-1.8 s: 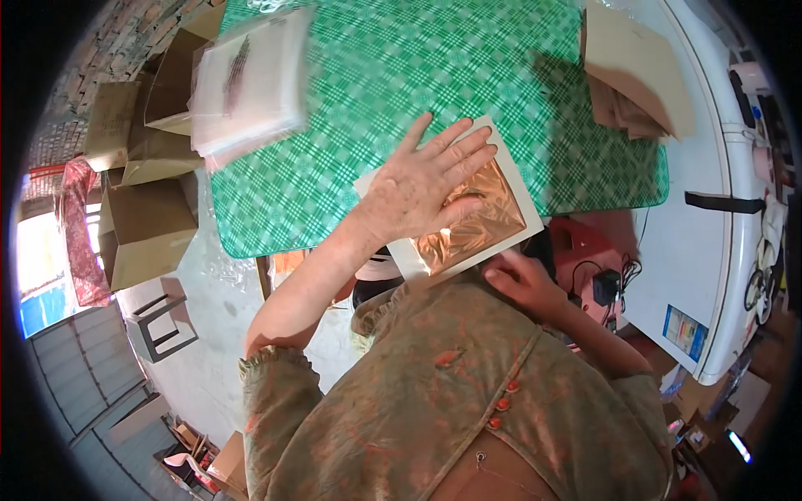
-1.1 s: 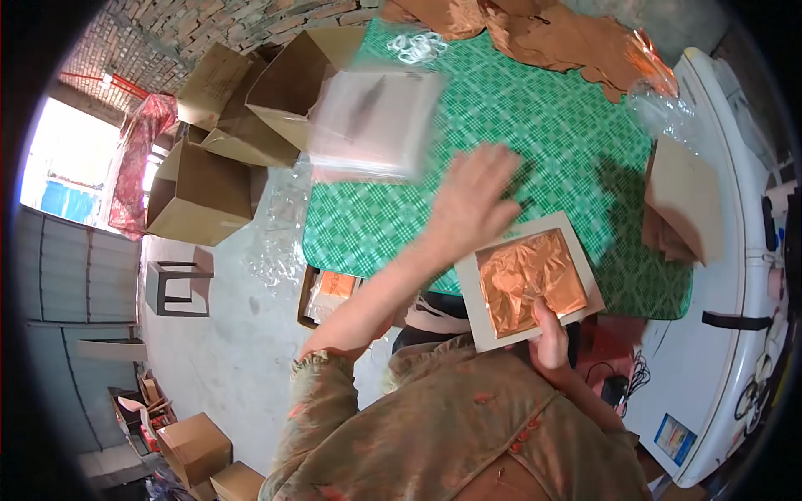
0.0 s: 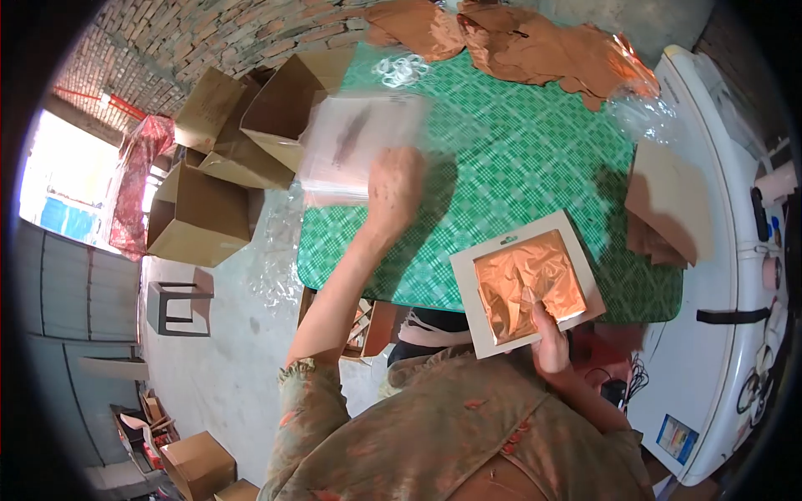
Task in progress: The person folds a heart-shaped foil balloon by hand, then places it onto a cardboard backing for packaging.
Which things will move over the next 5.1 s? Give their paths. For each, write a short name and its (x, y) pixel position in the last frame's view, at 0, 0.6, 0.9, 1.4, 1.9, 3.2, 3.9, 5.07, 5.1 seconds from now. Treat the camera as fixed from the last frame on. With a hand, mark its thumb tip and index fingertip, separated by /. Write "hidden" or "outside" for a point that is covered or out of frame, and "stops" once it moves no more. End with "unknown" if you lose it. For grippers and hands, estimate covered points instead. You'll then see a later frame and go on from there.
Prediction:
folded copper foil balloon on cardboard backing: (528, 286) (570, 297) (562, 295) (562, 288) (569, 257) (536, 282) (531, 277) (542, 263) (542, 263)
clear plastic bag with printed warning: (373, 143) (475, 168) (473, 163) (470, 162) (470, 161) (474, 191) (474, 189) (497, 183) (500, 183)
left hand: (417, 165)/(415, 161) (504, 230)/(502, 214) (509, 226)/(496, 208) (500, 221)/(491, 210) (497, 219)/(489, 211) (505, 250)/(500, 247) (499, 250)/(500, 243) (521, 245)/(521, 234) (521, 244)/(523, 232)
right hand: (524, 333)/(528, 300) (557, 337)/(568, 314) (555, 330)/(563, 309) (559, 326)/(559, 305) (572, 276)/(555, 276) (557, 289)/(536, 287) (541, 291)/(522, 285) (543, 282)/(523, 273) (545, 280)/(524, 271)

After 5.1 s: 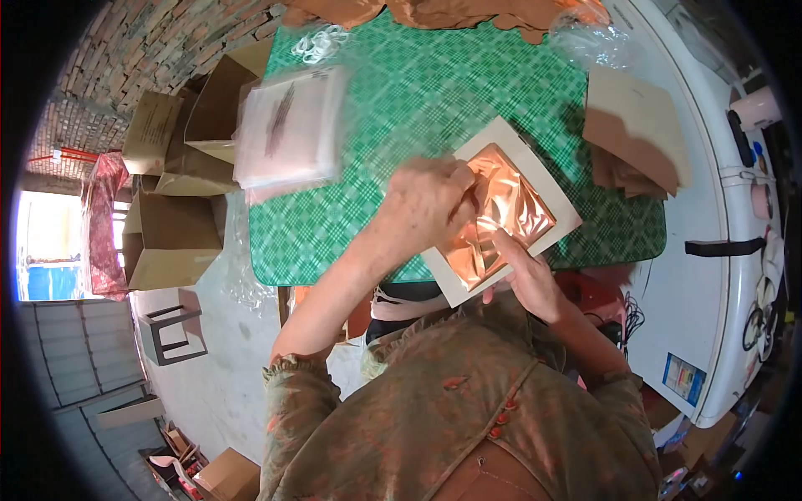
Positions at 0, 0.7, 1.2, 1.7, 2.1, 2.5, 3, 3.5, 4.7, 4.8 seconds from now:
folded copper foil balloon on cardboard backing: (497, 214) (458, 263) (458, 300) (456, 303) (455, 299) (455, 301) (454, 278) (441, 235) stops
clear plastic bag with printed warning: (429, 135) (431, 208) (451, 238) (453, 249) (449, 249) (450, 265) (448, 246) (431, 203) (429, 207) (434, 211)
left hand: (466, 198)/(465, 184) (407, 287)/(407, 270) (395, 303)/(402, 284) (395, 314)/(403, 305) (399, 311)/(402, 292) (397, 322)/(399, 325) (408, 315)/(414, 296) (396, 278)/(400, 257) (400, 276)/(407, 258) (403, 279)/(410, 259)
right hand: (502, 233)/(480, 226) (449, 328)/(435, 311) (529, 289)/(516, 285) (515, 295)/(525, 311) (513, 290)/(523, 303) (510, 299)/(507, 303) (514, 275)/(527, 286) (562, 136)/(558, 121) (544, 219)/(545, 207) (537, 244)/(538, 234)

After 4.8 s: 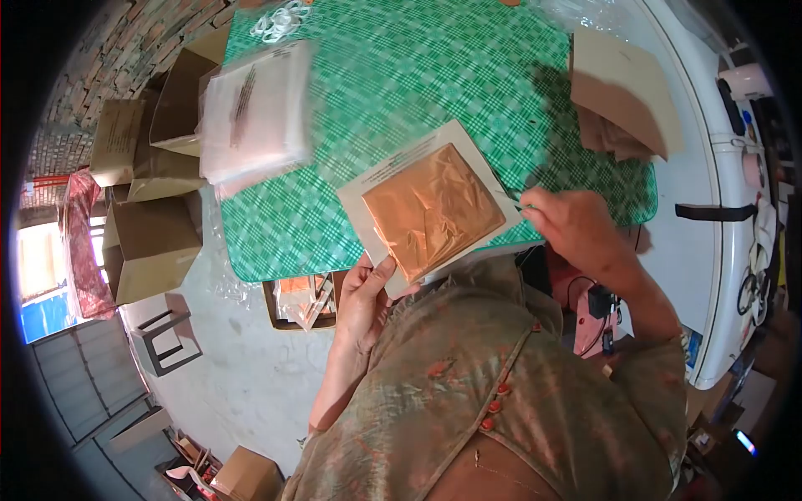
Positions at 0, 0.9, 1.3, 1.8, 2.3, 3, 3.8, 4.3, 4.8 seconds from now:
folded copper foil balloon on cardboard backing: (431, 210) (446, 257) (449, 274) (449, 277) (451, 269) (449, 242) (448, 230) (446, 224) (443, 219)
clear plastic bag with printed warning: (415, 184) (434, 230) (441, 248) (444, 253) (449, 257) (448, 235) (447, 228) (446, 224) (443, 222)
left hand: (389, 260)/(394, 238) (389, 301)/(391, 273) (400, 310)/(403, 288) (403, 313)/(404, 284) (402, 320)/(411, 297) (399, 299)/(402, 271) (406, 286)/(410, 274) (404, 287)/(406, 271) (414, 280)/(419, 274)
right hand: (529, 213)/(529, 202) (523, 274)/(506, 259) (518, 285)/(500, 280) (516, 293)/(507, 295) (514, 290)/(500, 281) (514, 268)/(503, 268) (504, 269)/(497, 255) (504, 267)/(496, 255) (506, 259)/(500, 260)

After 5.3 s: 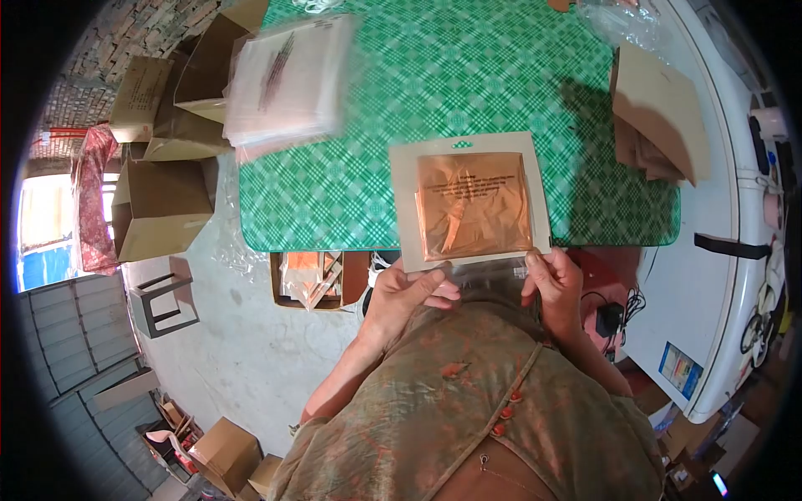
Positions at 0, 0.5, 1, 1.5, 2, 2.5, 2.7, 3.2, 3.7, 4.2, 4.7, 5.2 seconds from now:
folded copper foil balloon on cardboard backing: (471, 203) (473, 131) (473, 121) (457, 103) (466, 110) stops
clear plastic bag with printed warning: (471, 208) (474, 137) (474, 126) (458, 108) (466, 114) stops
left hand: (436, 267)/(444, 267) (407, 219)/(389, 210) (506, 182)/(518, 151) (495, 156)/(513, 132) (494, 143)/(503, 103) (501, 146)/(508, 104) (502, 147)/(506, 104) (473, 104)/(468, 65) (477, 110)/(474, 84) (419, 71)/(439, 65) (435, 81)/(448, 75) (436, 81)/(450, 76)
right hand: (529, 257)/(527, 267) (543, 238)/(545, 220) (478, 247)/(482, 210) (477, 247)/(482, 209) (496, 223)/(509, 181) (493, 221)/(501, 175) (511, 206)/(517, 172) (516, 198)/(511, 160) (511, 200)/(515, 158) (460, 235)/(463, 183) (433, 228)/(442, 169) (434, 226)/(444, 167)

